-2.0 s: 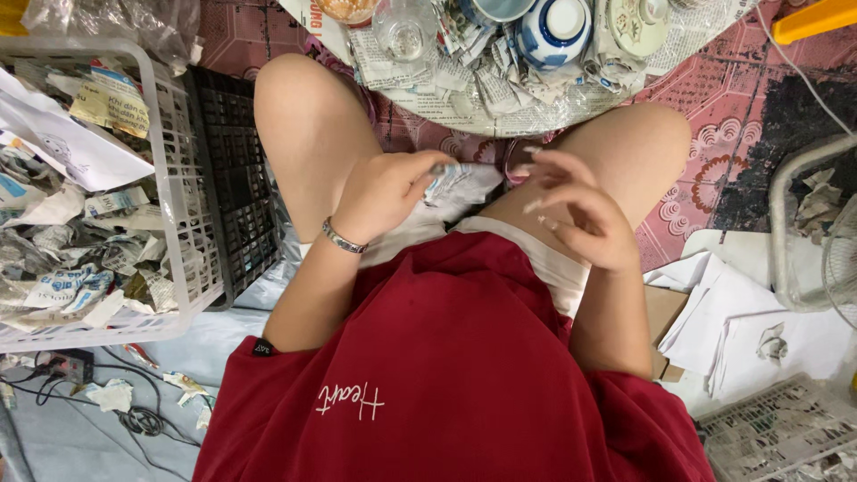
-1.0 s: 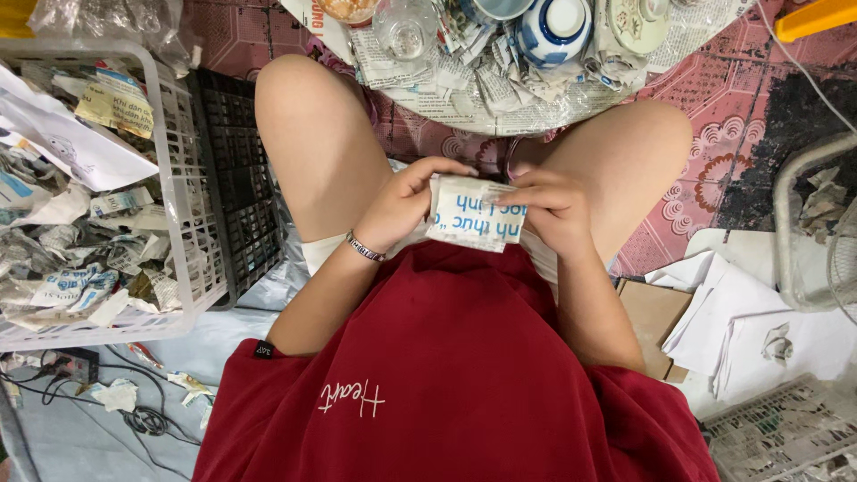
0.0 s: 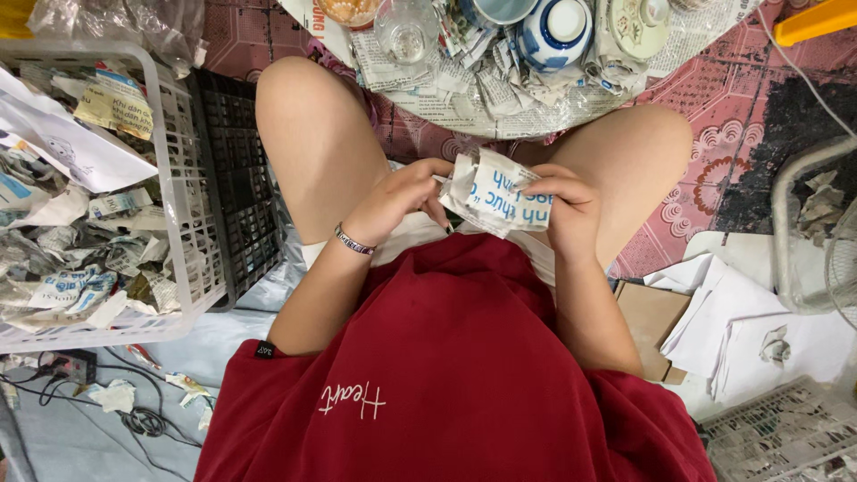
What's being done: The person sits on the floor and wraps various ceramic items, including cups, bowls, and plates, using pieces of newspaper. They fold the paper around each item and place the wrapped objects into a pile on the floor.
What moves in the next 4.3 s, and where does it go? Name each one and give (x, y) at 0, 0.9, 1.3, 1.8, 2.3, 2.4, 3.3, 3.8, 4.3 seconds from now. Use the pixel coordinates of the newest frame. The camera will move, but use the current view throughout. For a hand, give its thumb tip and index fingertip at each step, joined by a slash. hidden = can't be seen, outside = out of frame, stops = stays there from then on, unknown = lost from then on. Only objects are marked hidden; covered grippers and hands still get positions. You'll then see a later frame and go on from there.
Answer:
folded newspaper piece with blue lettering: (495, 194) (479, 193) (448, 190) (442, 191) (342, 80) (357, 72) (390, 65) stops
clear drinking glass: (406, 32) (406, 32) (406, 32) (406, 32) (406, 32) (406, 32) (435, 55) (390, 50) (394, 34)
left hand: (436, 179)/(459, 171) (464, 194)/(469, 166) (437, 182)/(448, 158) (426, 193)/(427, 181) (330, 91)/(334, 77) (348, 84)/(352, 74) (387, 73)/(378, 82) (375, 71)/(369, 73) (377, 81)/(359, 75)
right hand: (533, 197)/(527, 190) (504, 211)/(496, 207) (509, 212)/(505, 174) (467, 185)/(462, 175) (435, 112)/(428, 54) (420, 106)/(416, 62) (449, 107)/(461, 103) (403, 84)/(418, 68) (382, 68)/(410, 68)

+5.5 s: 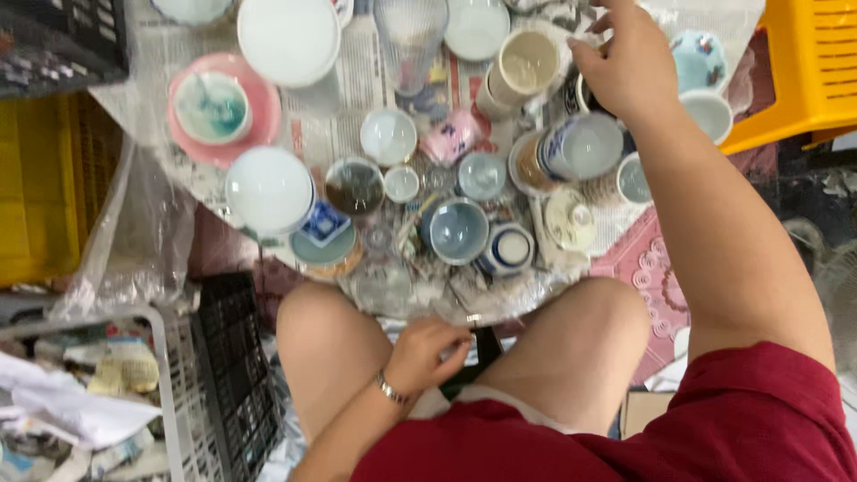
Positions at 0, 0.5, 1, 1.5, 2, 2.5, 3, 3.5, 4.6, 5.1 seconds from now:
newspaper-wrapped bundle: (556, 16) outside outside outside (531, 79) (555, 207) (475, 356) (476, 373) (474, 375) (474, 365)
left hand: (467, 344)/(466, 338) (454, 348)/(458, 333) (450, 349)/(455, 334) (454, 346)/(457, 334) (460, 347)/(463, 335) (451, 340)/(472, 324) (420, 362)/(453, 326) (404, 366)/(452, 329) (427, 391)/(440, 323) (418, 374)/(452, 324)
right hand: (581, 46)/(600, 6) (522, 30)/(533, 5) (539, 6)/(553, 3) outside unknown

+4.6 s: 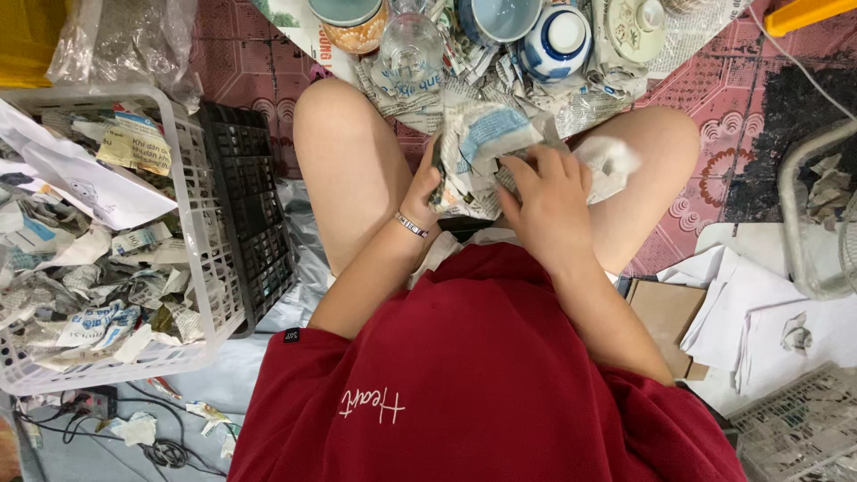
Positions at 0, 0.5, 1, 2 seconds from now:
newspaper-wrapped bundle: (485, 158) (486, 154) (508, 194) (493, 169)
left hand: (431, 171)/(456, 122) (424, 161)/(469, 129) (432, 164)/(483, 150) (427, 150)/(471, 135)
right hand: (498, 189)/(505, 160) (500, 189)/(511, 154) (583, 116)/(570, 125) (520, 182)/(531, 174)

